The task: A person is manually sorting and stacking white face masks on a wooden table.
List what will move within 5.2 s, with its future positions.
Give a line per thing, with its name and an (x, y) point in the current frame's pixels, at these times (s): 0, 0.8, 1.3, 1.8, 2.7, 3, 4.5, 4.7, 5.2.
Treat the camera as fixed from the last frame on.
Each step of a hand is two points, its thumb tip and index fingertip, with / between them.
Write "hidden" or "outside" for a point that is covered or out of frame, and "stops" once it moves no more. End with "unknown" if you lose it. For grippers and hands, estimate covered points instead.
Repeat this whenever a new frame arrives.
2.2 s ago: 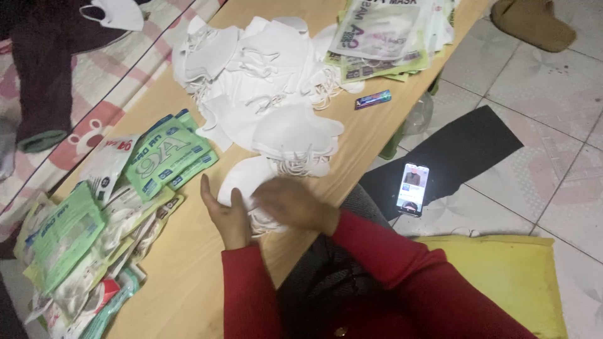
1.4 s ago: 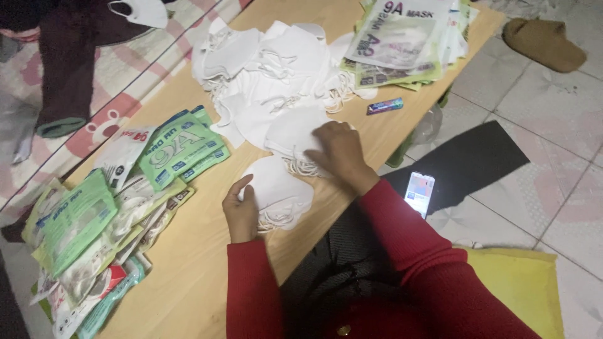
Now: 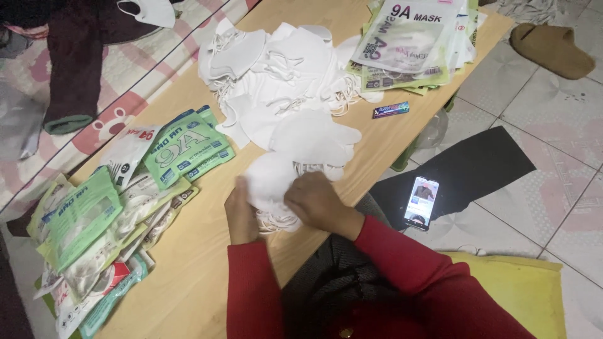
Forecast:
white face mask: (311, 137) (280, 161) (274, 185) (274, 185) hidden hidden hidden hidden hidden
white face mask: hidden (313, 134) (300, 135) (299, 133) (275, 187) (275, 187) (275, 187) (275, 187) hidden
white face mask: hidden hidden hidden hidden (304, 132) (301, 132) (302, 139) (293, 153) (279, 198)
left hand: (241, 181)/(251, 178) (231, 178)/(253, 176) (256, 183)/(250, 183) (245, 184)/(244, 178) (252, 188)/(234, 171) (252, 187)/(251, 174) (258, 188)/(255, 178) (252, 180)/(254, 177) (224, 178)/(257, 177)
right hand: (286, 202)/(285, 200) (297, 183)/(293, 177) (322, 148)/(316, 136) (326, 139)/(322, 136) (301, 164)/(297, 148) (315, 152)/(311, 146) (320, 128)/(317, 125) (309, 133)/(305, 130) (294, 163)/(291, 155)

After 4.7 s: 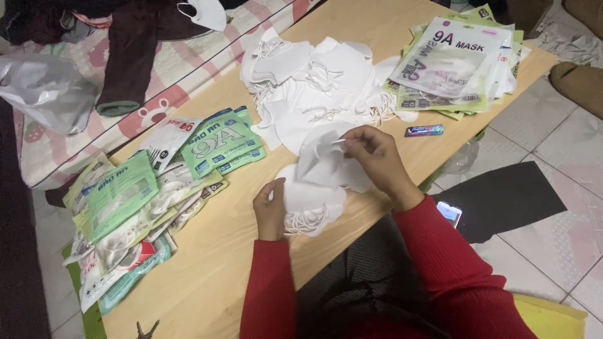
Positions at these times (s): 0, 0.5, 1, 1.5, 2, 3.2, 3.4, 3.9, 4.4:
white face mask: (327, 160) (305, 202) (303, 206) (306, 209) (296, 199) (316, 197) (316, 197) (316, 197) hidden
white face mask: hidden (342, 144) (342, 144) (342, 144) (342, 144) (342, 144) (342, 144) (332, 140) (306, 187)
left hand: (282, 181)/(284, 178) (259, 175)/(288, 179) (269, 173)/(292, 181) (263, 175)/(287, 180) (283, 182)/(291, 185) (297, 193)/(296, 179) (298, 193)/(288, 177) (292, 191)/(284, 178) (289, 182)/(289, 179)
right hand: (346, 142)/(342, 139) (326, 169)/(323, 162) (300, 213)/(312, 167) (295, 212)/(292, 199) (310, 189)/(319, 172) (346, 162)/(352, 149) (344, 160)/(361, 136) (359, 150)/(357, 147) (326, 196)/(323, 188)

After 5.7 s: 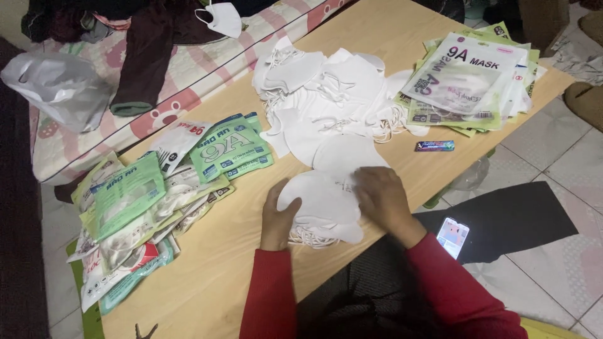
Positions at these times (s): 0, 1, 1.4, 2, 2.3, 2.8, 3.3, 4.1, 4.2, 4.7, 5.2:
white face mask: (347, 155) (316, 197) (323, 200) hidden hidden hidden hidden hidden hidden hidden hidden
white face mask: hidden (352, 155) (347, 156) (314, 197) (322, 200) (322, 200) hidden hidden hidden hidden hidden
white face mask: hidden hidden hidden (349, 157) (349, 157) (347, 157) (318, 199) (322, 204) (322, 204) hidden hidden
white face mask: hidden hidden hidden hidden hidden hidden (351, 157) (341, 166) (330, 165) (322, 198) (322, 198)
left hand: (300, 198)/(284, 180) (300, 194)/(298, 186) (301, 200)/(297, 185) (298, 187)/(301, 189) (303, 194)/(298, 188) (297, 197)/(297, 186) (297, 191)/(299, 189) (293, 195)/(294, 188) (286, 186)/(296, 187) (297, 194)/(299, 189) (292, 196)/(285, 179)
right hand: (357, 191)/(354, 176) (328, 221)/(324, 213) (367, 174)/(365, 168) (329, 225)/(325, 218) (358, 185)/(353, 172) (374, 162)/(372, 159) (334, 221)/(327, 215) (365, 170)/(363, 162) (350, 191)/(349, 185) (362, 177)/(356, 166) (370, 166)/(369, 159)

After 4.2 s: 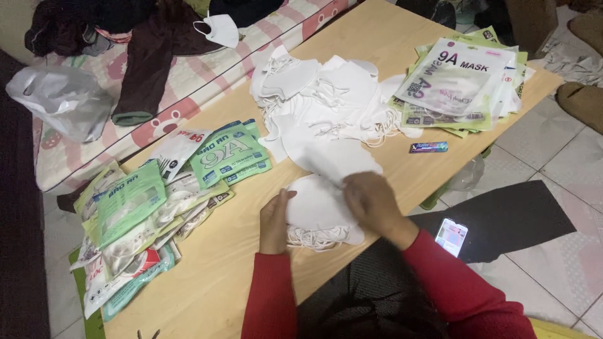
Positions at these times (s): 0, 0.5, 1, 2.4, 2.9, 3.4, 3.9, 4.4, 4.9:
white face mask: (325, 168) (319, 200) (319, 200) hidden hidden hidden hidden hidden hidden
white face mask: hidden (340, 160) (341, 162) (317, 201) hidden hidden hidden hidden hidden
white face mask: hidden hidden hidden (340, 161) (321, 177) (316, 202) (316, 202) (316, 202) hidden
white face mask: hidden hidden hidden hidden (342, 159) (342, 159) (341, 163) (341, 167) (309, 198)
left hand: (282, 190)/(293, 191) (294, 197)/(296, 192) (289, 199)/(282, 183) (297, 197)/(295, 194) (289, 193)/(294, 190) stops
right hand: (345, 193)/(344, 186) (357, 180)/(351, 169) (365, 168)/(363, 161) (359, 179)/(357, 168) (341, 192)/(340, 181) (351, 193)/(354, 175) (353, 192)/(356, 178) (372, 167)/(368, 162) (339, 202)/(335, 189)

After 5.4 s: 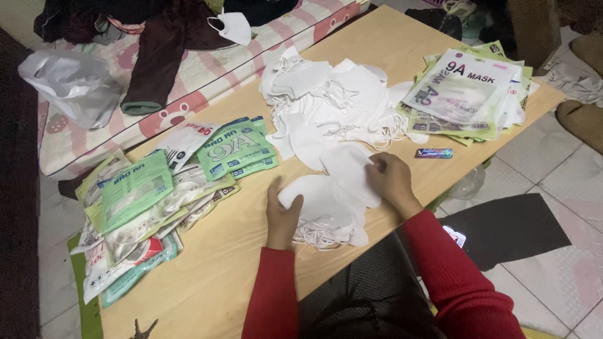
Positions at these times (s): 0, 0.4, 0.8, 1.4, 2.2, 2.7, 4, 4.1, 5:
white face mask: (350, 168) (336, 179) (325, 203) (325, 203) (325, 203) hidden hidden hidden hidden
white face mask: hidden hidden (348, 167) (350, 168) (355, 161) (326, 201) hidden hidden hidden
white face mask: hidden hidden hidden hidden hidden (344, 161) (344, 161) (345, 169) (334, 180)
left hand: (299, 195)/(277, 179) (297, 190)/(303, 192) (301, 196)/(303, 194) (303, 196)/(302, 199) (303, 197)/(298, 191) (304, 195)/(305, 193) (309, 200)/(298, 187) (309, 200)/(298, 187) (291, 188)/(305, 188)
right hand: (368, 167)/(372, 159) (357, 170)/(360, 157) (362, 164)/(369, 149) (374, 150)/(378, 142) (376, 148)/(377, 143) (334, 188)/(337, 169) (350, 168)/(351, 152) (358, 161)/(366, 144) (351, 157)/(353, 150)

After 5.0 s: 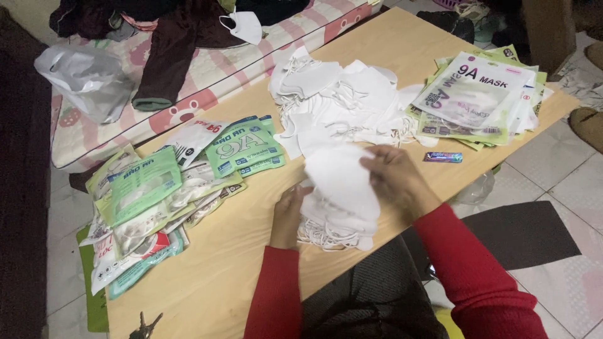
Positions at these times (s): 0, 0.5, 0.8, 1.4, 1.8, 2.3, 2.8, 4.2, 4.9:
stack of white face masks: (336, 218) (336, 218) (336, 218) (345, 189) (370, 154) (362, 151) stops
white face mask: (343, 179) (361, 170) (334, 187) hidden hidden hidden hidden hidden hidden
white face mask: hidden hidden hidden (282, 186) (316, 195) (314, 190) (314, 190) hidden hidden
white face mask: hidden hidden hidden hidden hidden (372, 142) (373, 145) (319, 201) (318, 199)
left hand: (298, 186)/(312, 187) (303, 192)/(304, 189) (285, 190)/(298, 186) (251, 188)/(258, 174) (299, 188)/(290, 187) (305, 195)/(266, 175) (299, 191)/(298, 181) (297, 184)/(302, 178) (299, 193)/(298, 180)
right hand: (360, 158)/(362, 150) (382, 142)/(378, 140) (349, 166)/(349, 161) (337, 212)/(327, 192) (361, 180)/(357, 154) (372, 161)/(374, 154) (381, 160)/(380, 159) (345, 193)/(346, 190) (387, 170)/(386, 165)

